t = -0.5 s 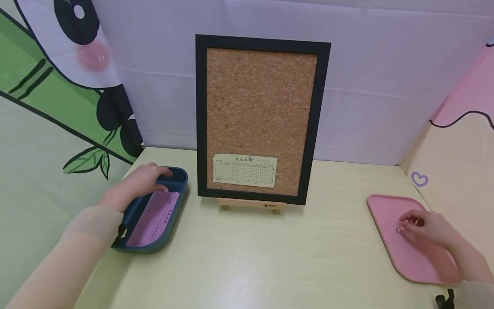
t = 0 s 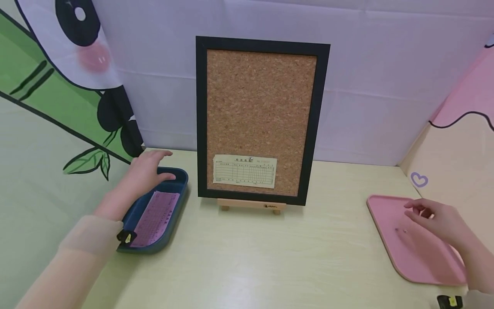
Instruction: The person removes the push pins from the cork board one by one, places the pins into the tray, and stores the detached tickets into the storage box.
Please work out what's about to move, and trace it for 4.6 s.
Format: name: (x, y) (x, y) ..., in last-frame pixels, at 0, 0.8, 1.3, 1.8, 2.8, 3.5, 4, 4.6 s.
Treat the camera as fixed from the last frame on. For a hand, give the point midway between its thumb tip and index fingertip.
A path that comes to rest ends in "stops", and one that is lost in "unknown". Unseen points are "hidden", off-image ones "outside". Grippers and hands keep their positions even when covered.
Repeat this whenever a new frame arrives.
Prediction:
left hand: (167, 165) (185, 164) (197, 164) (207, 165) (213, 163) stops
right hand: (397, 209) (385, 188) (359, 180) (323, 176) (260, 168) (248, 160) stops

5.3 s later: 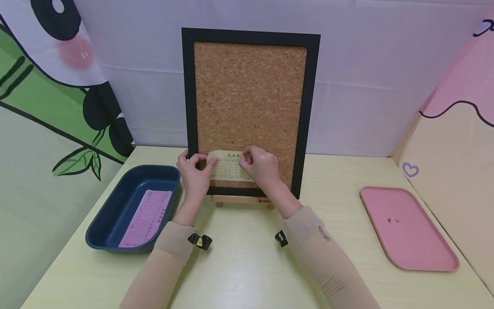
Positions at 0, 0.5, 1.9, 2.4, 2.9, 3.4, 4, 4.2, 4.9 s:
yellow paper ticket: (237, 167) (237, 166) (235, 167) (233, 170) (229, 171) (220, 173) (196, 178) (182, 177) (144, 180)
small push pin: (242, 155) (241, 156) (254, 158) (281, 159) (317, 162) (356, 168) (390, 178) (399, 180) (416, 194)
left hand: (207, 159) (207, 159) (203, 161) (202, 163) (200, 165) (187, 163) (163, 159) (153, 156) (113, 159)
right hand: (238, 155) (238, 157) (248, 159) (276, 160) (313, 165) (354, 173) (388, 182) (397, 184) (413, 194)

